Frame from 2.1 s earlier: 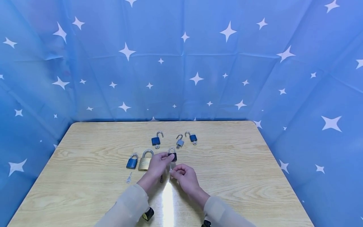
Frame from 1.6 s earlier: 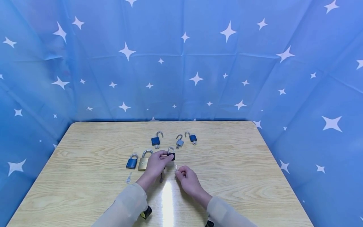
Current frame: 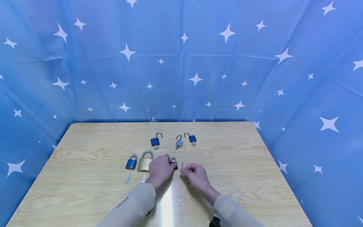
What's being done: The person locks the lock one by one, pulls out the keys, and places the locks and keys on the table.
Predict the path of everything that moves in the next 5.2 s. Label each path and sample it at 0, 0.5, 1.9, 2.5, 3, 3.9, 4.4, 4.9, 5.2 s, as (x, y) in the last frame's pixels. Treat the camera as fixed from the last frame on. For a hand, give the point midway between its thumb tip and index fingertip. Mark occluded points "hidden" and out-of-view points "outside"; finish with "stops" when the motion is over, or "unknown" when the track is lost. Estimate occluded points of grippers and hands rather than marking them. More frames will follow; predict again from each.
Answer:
silver key of black padlock: (181, 168) (181, 170) (173, 178) stops
left hand: (178, 165) (177, 161) (161, 159) (160, 158) (160, 158) (156, 145) (157, 144) stops
right hand: (187, 172) (187, 174) (181, 181) (182, 181) (184, 180) (196, 163) (199, 160) stops

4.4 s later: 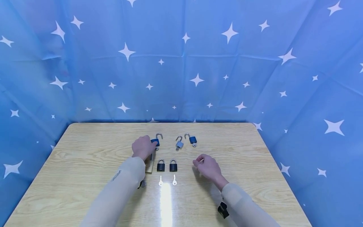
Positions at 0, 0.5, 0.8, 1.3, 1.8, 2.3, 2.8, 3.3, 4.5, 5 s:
blue padlock: (155, 142) (157, 141) (157, 141) (157, 142) (157, 138) (163, 146) (174, 154) (176, 157) (179, 160) (179, 161)
silver key of blue padlock: (157, 149) hidden hidden hidden (157, 146) (163, 155) (173, 165) (175, 167) (179, 170) (180, 172)
left hand: (157, 146) (160, 144) (160, 146) (160, 147) (160, 142) (167, 145) (178, 154) (181, 156) (184, 164) (186, 164)
right hand: (199, 162) (201, 163) (200, 163) (200, 164) (199, 163) (193, 157) (191, 147) (190, 146) (184, 148) (184, 149)

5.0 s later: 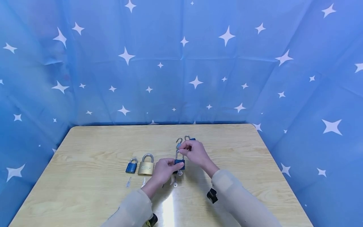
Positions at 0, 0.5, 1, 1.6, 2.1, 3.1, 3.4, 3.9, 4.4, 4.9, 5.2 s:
blue padlock: (179, 163) (179, 162) (178, 163) (179, 162) (179, 160) (179, 157) (178, 157) (178, 157) (177, 155) (176, 156) (178, 159)
silver key of blue padlock: (180, 173) (180, 171) (179, 172) (180, 172) (180, 170) (180, 166) (180, 166) (179, 166) (179, 170) (183, 169) (188, 168)
left hand: (186, 165) (187, 164) (185, 165) (186, 164) (186, 161) (186, 158) (185, 157) (186, 158) (183, 156) (182, 157) (182, 160)
right hand: (184, 150) (184, 153) (182, 153) (189, 153) (190, 169) (184, 167) (185, 166) (185, 168) (184, 174) (188, 174) (193, 171)

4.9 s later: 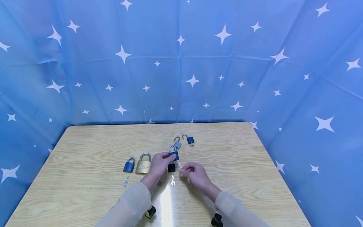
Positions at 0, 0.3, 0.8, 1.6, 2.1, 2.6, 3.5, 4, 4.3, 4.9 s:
blue padlock: (174, 154) (175, 157) (182, 162) (185, 165) stops
silver key of blue padlock: (180, 167) (185, 166) (191, 163) (194, 166) (194, 168) (190, 173) (184, 179) stops
left hand: (179, 155) (180, 159) (187, 164) (187, 164) (187, 166) (183, 158) (171, 160) stops
right hand: (186, 172) (191, 169) (196, 168) (199, 170) (199, 172) (195, 176) (193, 180) stops

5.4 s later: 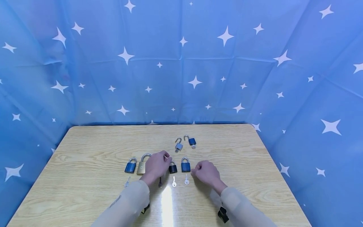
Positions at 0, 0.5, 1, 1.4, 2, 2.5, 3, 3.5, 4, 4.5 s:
small silver padlock: (179, 146) (179, 146) (179, 146) (179, 145) (178, 146) (176, 146) (176, 155) (175, 158) stops
left hand: (174, 158) (179, 150) (184, 149) (183, 149) (180, 150) (182, 149) (181, 157) (181, 160) stops
right hand: (198, 173) (201, 163) (202, 162) (202, 163) (201, 164) (198, 160) (188, 146) (181, 150) (180, 150) (180, 153)

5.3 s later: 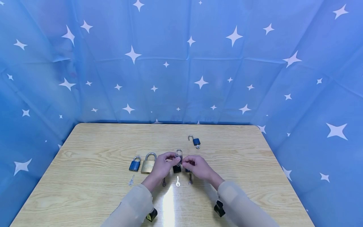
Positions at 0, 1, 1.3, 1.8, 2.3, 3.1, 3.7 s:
right hand: (186, 164) (183, 167) (182, 167) (182, 168) (182, 165) (181, 172) (184, 174)

